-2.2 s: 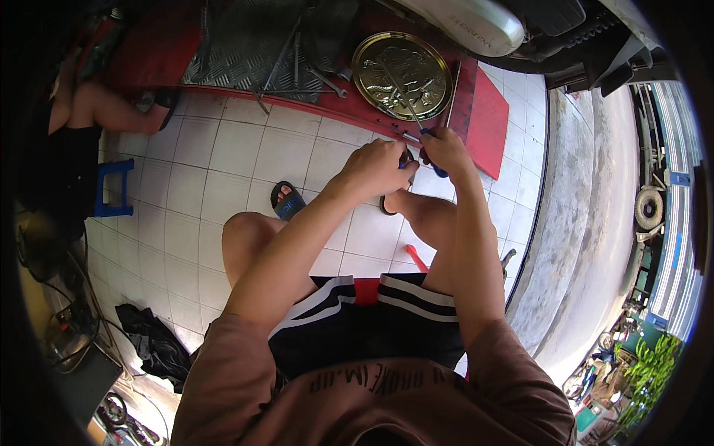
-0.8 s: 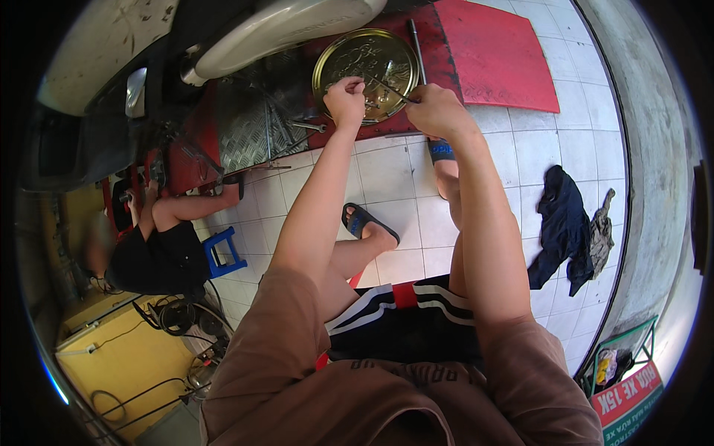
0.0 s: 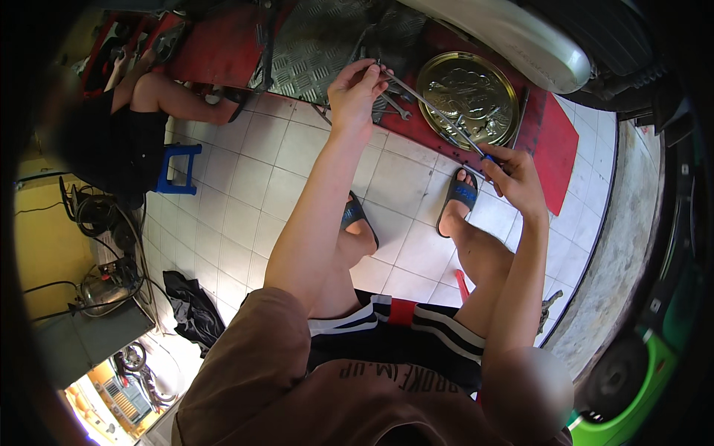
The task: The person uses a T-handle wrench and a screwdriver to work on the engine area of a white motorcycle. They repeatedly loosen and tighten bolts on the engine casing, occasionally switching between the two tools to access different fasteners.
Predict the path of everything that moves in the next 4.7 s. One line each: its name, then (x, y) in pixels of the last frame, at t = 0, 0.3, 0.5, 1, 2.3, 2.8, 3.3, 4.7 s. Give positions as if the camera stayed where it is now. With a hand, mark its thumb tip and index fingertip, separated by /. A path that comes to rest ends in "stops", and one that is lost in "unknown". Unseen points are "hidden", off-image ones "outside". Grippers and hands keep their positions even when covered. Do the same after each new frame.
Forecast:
blue-handled screwdriver: (460, 132) (445, 128) (443, 127) (430, 128) (417, 138) (425, 136) (399, 127) (454, 46)
small dark screw: (378, 65) (370, 66) (369, 62) (357, 56) hidden hidden hidden hidden
left hand: (377, 66)/(376, 62) (367, 67)/(368, 61) (364, 65)/(366, 59) (353, 60)/(354, 55) (353, 62)/(346, 67) (360, 62)/(354, 62) (332, 59)/(319, 52) (447, 72)/(447, 30)
right hand: (487, 164)/(479, 147) (476, 162)/(470, 146) (471, 160)/(465, 143) (454, 158)/(445, 147) (440, 167)/(429, 154) (446, 163)/(444, 150) (429, 155)/(427, 155) (409, 174)/(413, 140)

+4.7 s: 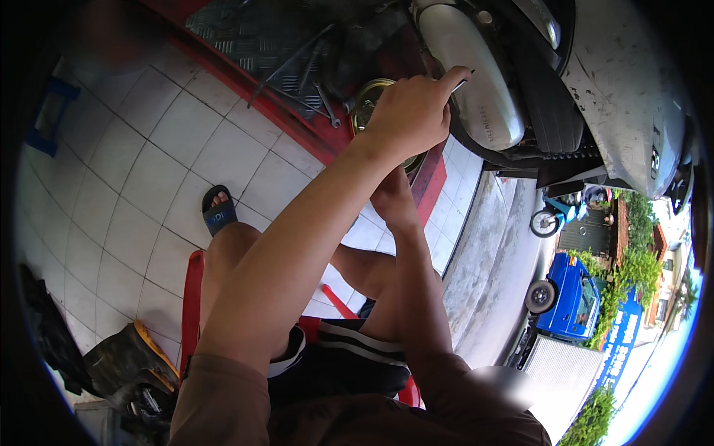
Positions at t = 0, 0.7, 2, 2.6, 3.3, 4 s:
blue-handled screwdriver: (455, 89) (431, 127) (461, 92) (479, 101) stops
left hand: (438, 105)/(460, 76) (477, 71)/(492, 46) (439, 145)/(404, 139) (448, 166)/(440, 129) (437, 166)/(460, 147) (441, 166)/(446, 134)
right hand: (349, 182)/(356, 149) (412, 136)/(418, 150) (462, 102)/(439, 79) (480, 118)/(452, 98) (479, 116)/(454, 93) (476, 121)/(452, 89)

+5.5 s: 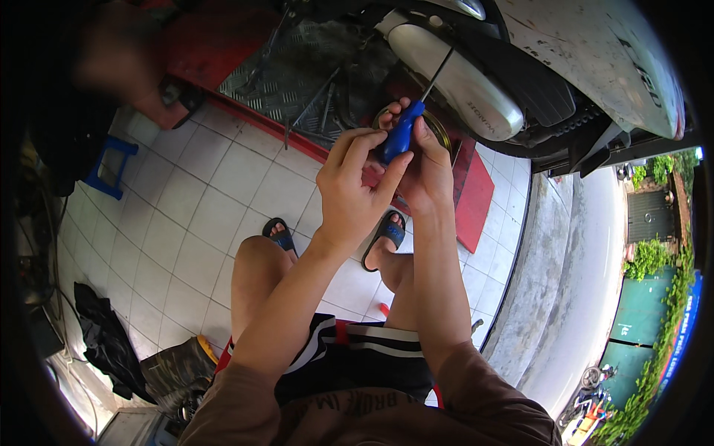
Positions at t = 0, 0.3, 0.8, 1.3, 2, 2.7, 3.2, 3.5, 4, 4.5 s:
blue-handled screwdriver: (419, 105) (423, 102) (429, 100) (421, 104) (425, 94) (431, 95) (433, 92) (432, 96) (413, 94) (434, 91)
left hand: (405, 157)/(385, 135) (408, 158)/(398, 137) (417, 153)/(400, 125) (411, 158)/(408, 141) (415, 155)/(400, 120) (416, 155)/(418, 129) (429, 154)/(415, 118) (410, 155)/(422, 122) (390, 145)/(400, 125) (388, 115)/(433, 144)
right hand: (426, 114)/(404, 101) (428, 115)/(409, 106) (444, 112)/(417, 102) (440, 105)/(408, 113) (441, 103)/(415, 106) (446, 103)/(417, 101) (453, 104)/(425, 95) (459, 102)/(430, 97) (433, 103)/(407, 98) (446, 107)/(422, 95)

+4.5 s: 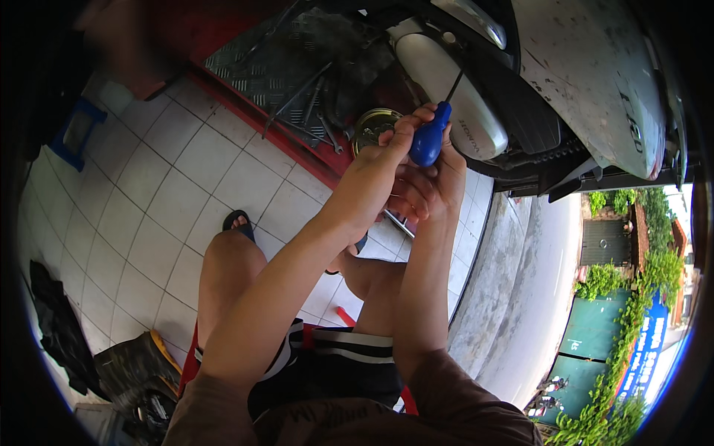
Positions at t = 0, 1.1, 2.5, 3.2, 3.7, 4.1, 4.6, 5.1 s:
blue-handled screwdriver: (445, 106) (438, 116) (458, 111) (439, 107) (446, 108) (439, 108) (439, 106) (393, 147)
left hand: (403, 121)/(434, 156) (423, 162)/(398, 168) (445, 155)/(454, 198) (427, 166)/(408, 151) (430, 166)/(423, 131) (400, 130)/(427, 165) (411, 136)/(422, 162) (350, 222)/(335, 208)
right hand: (451, 123)/(429, 107) (432, 115)/(403, 122) (478, 124)/(464, 126) (452, 113)/(418, 116) (458, 116)/(431, 115) (451, 114)/(425, 109) (452, 116)/(424, 107) (399, 163)/(385, 168)

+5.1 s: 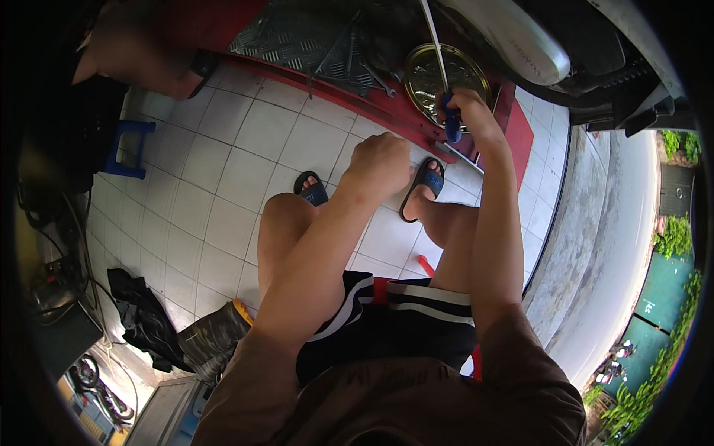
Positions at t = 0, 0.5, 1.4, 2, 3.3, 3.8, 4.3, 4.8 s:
blue-handled screwdriver: (444, 80) (477, 109) (507, 129) (472, 111) (461, 103) (460, 104) (458, 118) (486, 126)
small dark screw: hidden hidden (450, 106) (384, 53) (387, 40) (392, 39) (411, 40) (520, 27)
left hand: (410, 167)/(393, 154) (405, 172)/(394, 156) (454, 111)/(450, 104) (382, 58)/(382, 47) (394, 51)/(389, 33) (397, 49)/(393, 34) (412, 52)/(411, 33) (517, 66)/(520, 32)
right hand: (454, 97)/(441, 104) (487, 126)/(483, 135) (511, 141)/(505, 149) (493, 126)/(483, 128) (483, 131)/(470, 112) (483, 133)/(468, 116) (473, 152)/(462, 137) (470, 165)/(462, 145)

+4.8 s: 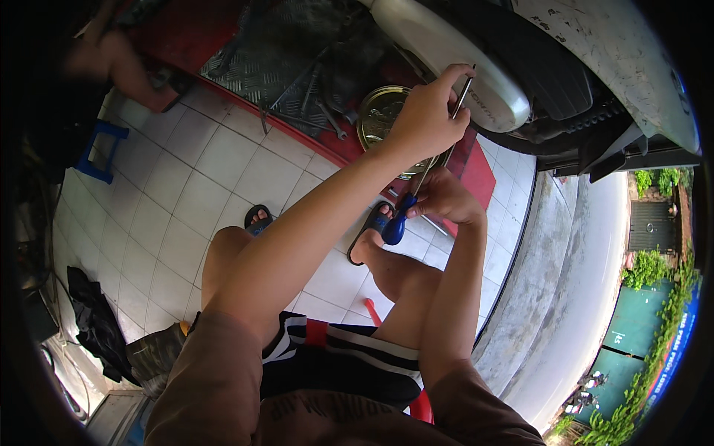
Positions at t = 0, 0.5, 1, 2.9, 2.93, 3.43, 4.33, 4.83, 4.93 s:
blue-handled screwdriver: (425, 175) (444, 151) (469, 174) (500, 158) (499, 154) (478, 151) (500, 154) (481, 146) (480, 149)
small dark screw: (473, 69) (482, 49) hidden hidden hidden hidden hidden hidden hidden
left hand: (464, 112)/(472, 74) (481, 81)/(483, 49) (508, 106)/(518, 82) (461, 198)/(463, 249) (459, 198)/(466, 246) (443, 221)/(430, 216) (472, 205)/(464, 222) (452, 208)/(435, 198) (460, 214)/(434, 208)
right hand: (407, 215)/(401, 194) (430, 185)/(425, 161) (455, 201)/(444, 183) (510, 171)/(487, 142) (509, 170)/(486, 141) (474, 165)/(448, 164) (490, 179)/(459, 144) (470, 154)/(439, 150) (470, 155)/(440, 149)

